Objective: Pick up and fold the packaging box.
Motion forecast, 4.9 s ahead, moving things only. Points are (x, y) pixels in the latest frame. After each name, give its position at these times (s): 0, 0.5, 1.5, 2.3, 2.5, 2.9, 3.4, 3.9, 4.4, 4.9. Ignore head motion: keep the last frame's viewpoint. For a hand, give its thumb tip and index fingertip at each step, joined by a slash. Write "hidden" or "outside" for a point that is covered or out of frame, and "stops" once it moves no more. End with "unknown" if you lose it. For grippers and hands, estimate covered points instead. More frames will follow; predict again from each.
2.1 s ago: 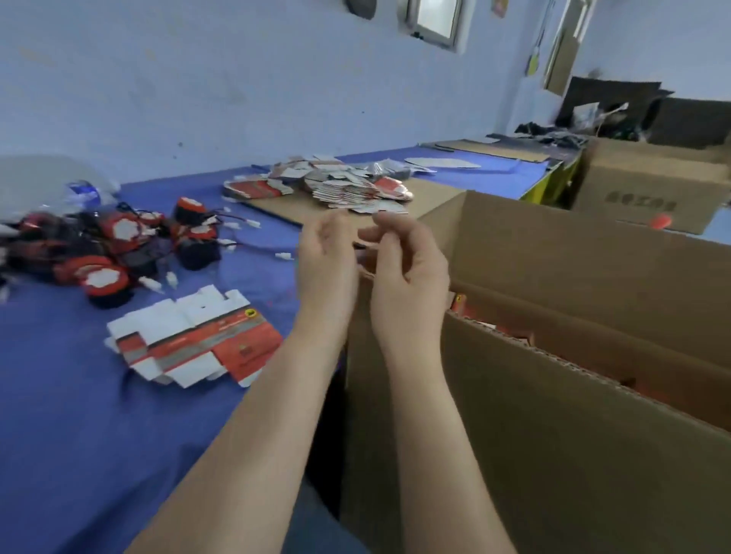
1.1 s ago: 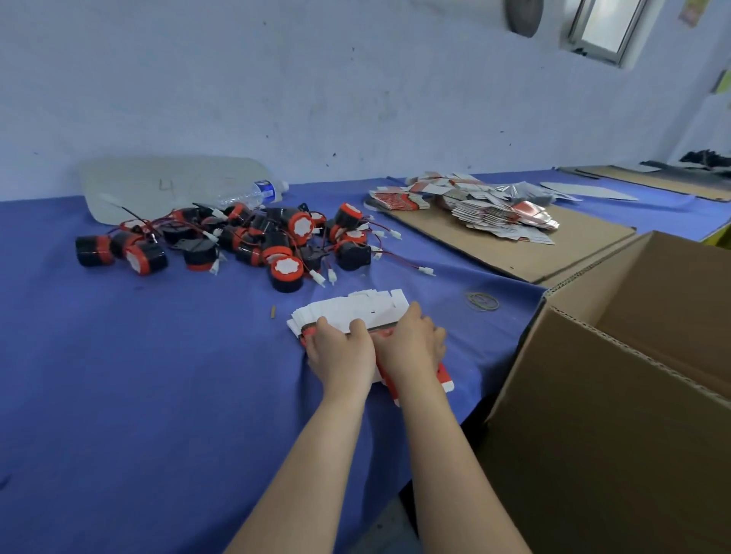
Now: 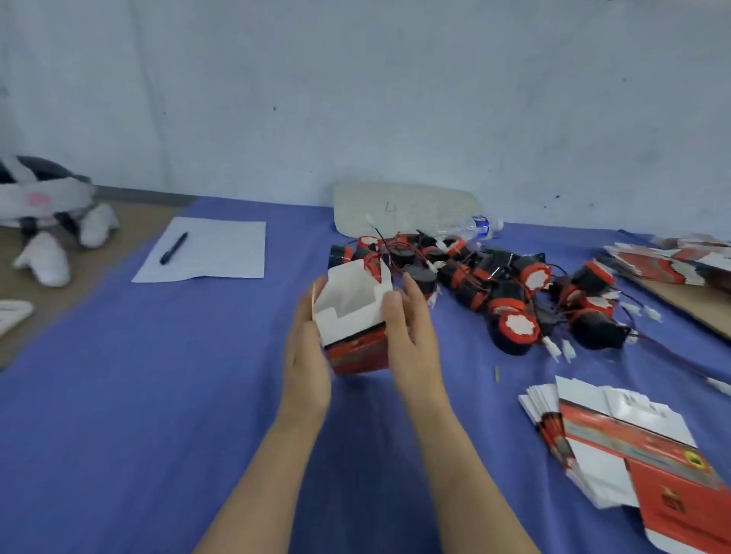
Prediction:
red and white packaging box: (355, 323) (370, 346) (356, 340) (370, 341) (371, 341) (367, 339) (366, 342) (357, 347) (362, 351) (371, 326)
left hand: (323, 294)/(346, 269) (331, 317)/(336, 291) (322, 341)/(334, 296) (346, 322)/(353, 302) (346, 323)/(358, 325) (342, 322)/(353, 294) (340, 348)/(353, 308) (321, 318)/(351, 300) (326, 313)/(333, 288) (356, 318)/(349, 290)
right hand: (384, 291)/(392, 267) (405, 339)/(400, 303) (368, 330)/(373, 315) (393, 339)/(395, 301) (394, 338)/(399, 326) (387, 351)/(373, 310) (388, 346)/(384, 303) (354, 341)/(356, 316) (359, 330)/(354, 322) (383, 319)/(384, 300)

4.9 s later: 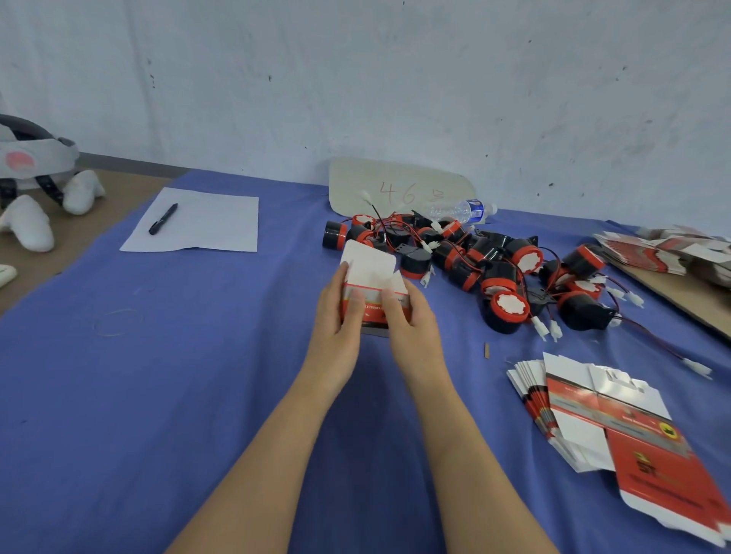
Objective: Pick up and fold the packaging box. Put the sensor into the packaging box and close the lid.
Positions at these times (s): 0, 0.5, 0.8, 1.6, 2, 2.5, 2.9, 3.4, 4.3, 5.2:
red and white packaging box: (372, 297) (361, 320) (375, 323) (383, 341) (373, 318) (368, 307) (381, 311) (380, 307) (369, 315) (375, 328)
red and black wired sensor: (506, 310) (506, 310) (506, 310) (506, 310) (506, 310) (506, 310) (483, 297) (444, 302) (416, 280) (428, 317)
left hand: (358, 288)/(351, 261) (334, 306)/(341, 318) (329, 282)/(336, 295) (352, 288)/(368, 278) (323, 270)/(360, 287) (328, 267)/(358, 273) (382, 298)/(343, 269) (388, 315)/(357, 287) (381, 316)/(335, 281) (317, 309)/(324, 294)
right hand: (384, 291)/(385, 272) (384, 309)/(374, 332) (419, 266)/(413, 303) (404, 291)/(394, 305) (418, 284)/(407, 307) (439, 298)/(441, 285) (469, 317)/(493, 292) (427, 311)/(437, 295) (392, 286)/(426, 250) (418, 327)/(424, 291)

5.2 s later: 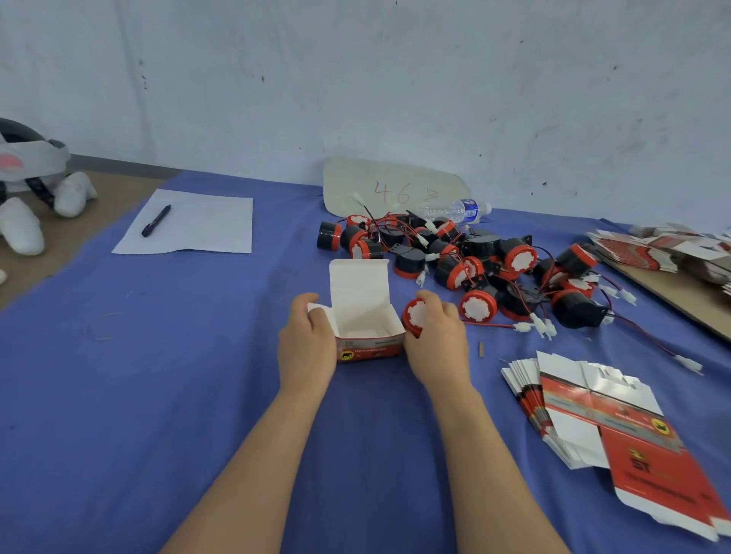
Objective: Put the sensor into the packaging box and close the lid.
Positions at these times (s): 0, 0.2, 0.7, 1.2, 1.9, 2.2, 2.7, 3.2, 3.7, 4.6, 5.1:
red and white packaging box: (368, 328) (364, 324) (354, 327) (363, 307) (367, 308) (368, 308) (368, 309) (369, 310) (370, 306) (370, 308) (379, 321)
red and black wired sensor: (420, 316) (434, 305) (367, 303) (363, 310) (356, 316) (356, 317) (355, 316) (358, 319) (354, 315) (355, 315) (374, 322)
left hand: (310, 310)/(317, 294) (308, 320)/(317, 310) (319, 310)/(325, 294) (344, 310)/(356, 300) (389, 338)/(387, 313) (398, 338)/(392, 314) (397, 331)/(394, 284) (399, 340)/(400, 312) (385, 339)/(395, 320) (385, 335)/(391, 310) (391, 337)/(346, 263)
right hand: (411, 326)/(417, 290) (420, 311)/(438, 274) (350, 308)/(371, 269) (375, 313)/(374, 311) (435, 284)/(458, 278) (416, 273)/(414, 264) (400, 319)/(393, 304) (404, 298)/(415, 268) (393, 307)/(391, 302) (395, 307)/(376, 308) (395, 314)/(380, 310)

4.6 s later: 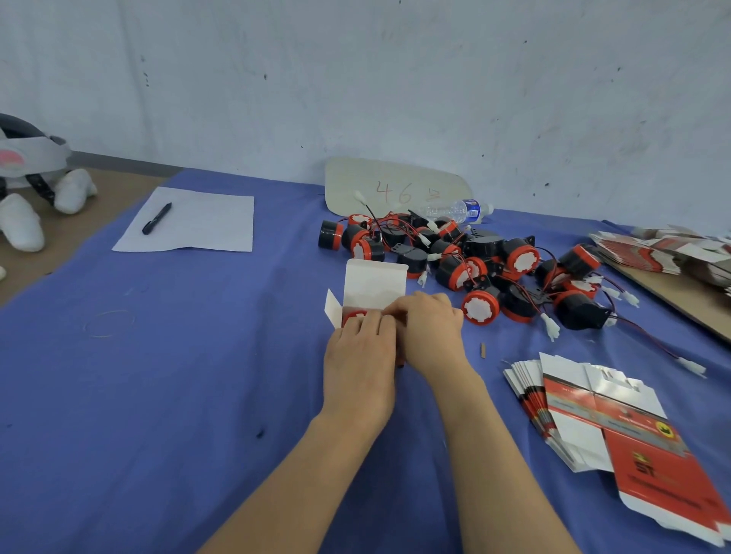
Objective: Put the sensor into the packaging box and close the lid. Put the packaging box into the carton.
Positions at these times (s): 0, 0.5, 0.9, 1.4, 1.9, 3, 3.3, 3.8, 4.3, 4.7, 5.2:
red and white packaging box: (372, 308) (382, 322) (384, 322) (375, 322) (381, 335) (378, 330) (373, 327) hidden hidden hidden hidden
red and white packaging box: (620, 430) (620, 430) (620, 430) (620, 430) (620, 430) (620, 430) (620, 430) (620, 430) (620, 430) (649, 450) (628, 424)
red and black wired sensor: (358, 315) (376, 323) (376, 323) (376, 323) hidden hidden hidden hidden hidden hidden hidden
left hand: (388, 335)/(393, 311) (393, 338)/(349, 263) (385, 327)/(374, 308) (383, 337)/(337, 268) (373, 330)/(358, 307) (350, 318)/(352, 296) (346, 316)/(352, 313) outside outside (620, 416)/(574, 403) (595, 383)/(560, 374)
right hand: (397, 308)/(378, 309) (398, 315)/(382, 311) (415, 293)/(416, 296) (393, 318)/(416, 276) (389, 321)/(396, 304) (398, 321)/(398, 304) (393, 316)/(395, 299) unknown

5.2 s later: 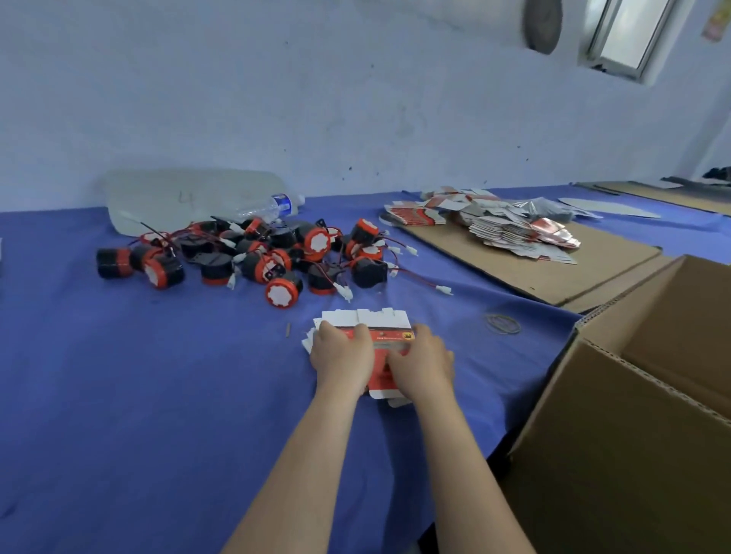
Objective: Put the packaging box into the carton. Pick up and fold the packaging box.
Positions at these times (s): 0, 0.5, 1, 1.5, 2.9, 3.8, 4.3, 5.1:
red and white packaging box: (380, 348) (314, 259) (141, 305) (149, 329) (166, 342) (154, 346) (154, 349) (150, 325)
left hand: (353, 327)/(338, 329) (267, 249)/(274, 256) (92, 299)/(103, 283) (86, 320)/(114, 307) (157, 322)/(140, 287) (94, 322)/(131, 293) (97, 316)/(136, 292) (112, 315)/(122, 305)
right hand: (399, 348)/(407, 335) (350, 256)/(365, 235) (180, 288)/(163, 296) (184, 309)/(177, 291) (189, 319)/(170, 309) (159, 332)/(163, 309) (161, 339)/(157, 316) (178, 307)/(165, 306)

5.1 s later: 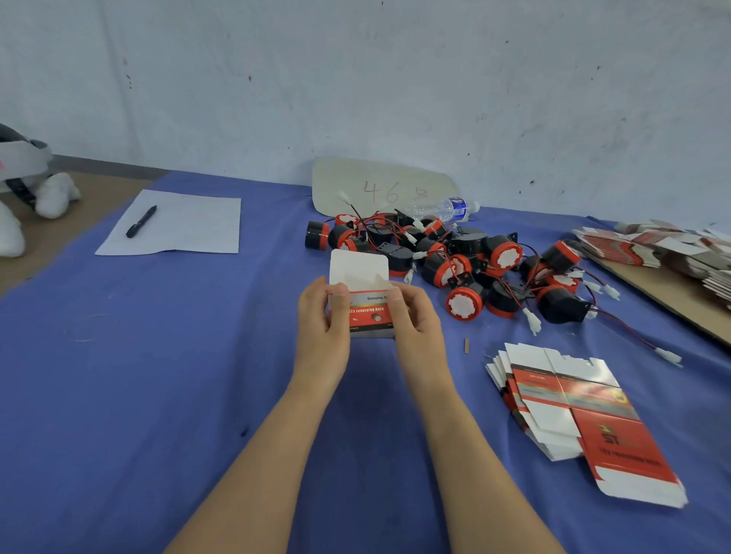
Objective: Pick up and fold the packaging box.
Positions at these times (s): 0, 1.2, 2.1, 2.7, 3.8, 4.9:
red and white packaging box: (365, 303) (336, 310) (355, 330) (357, 331) (369, 326) (377, 312)
red and black wired sensor: (465, 302) (465, 302) (465, 302) (465, 302) (465, 302) (410, 267)
left hand: (339, 284)/(347, 278) (295, 266)/(325, 284) (328, 271)/(348, 295) (333, 273)/(380, 290) (324, 317)/(337, 317) (378, 330)/(331, 302)
right hand: (389, 292)/(379, 288) (396, 283)/(389, 292) (385, 298)/(368, 324) (377, 308)/(373, 323) (405, 324)/(414, 348) (402, 265)/(440, 252)

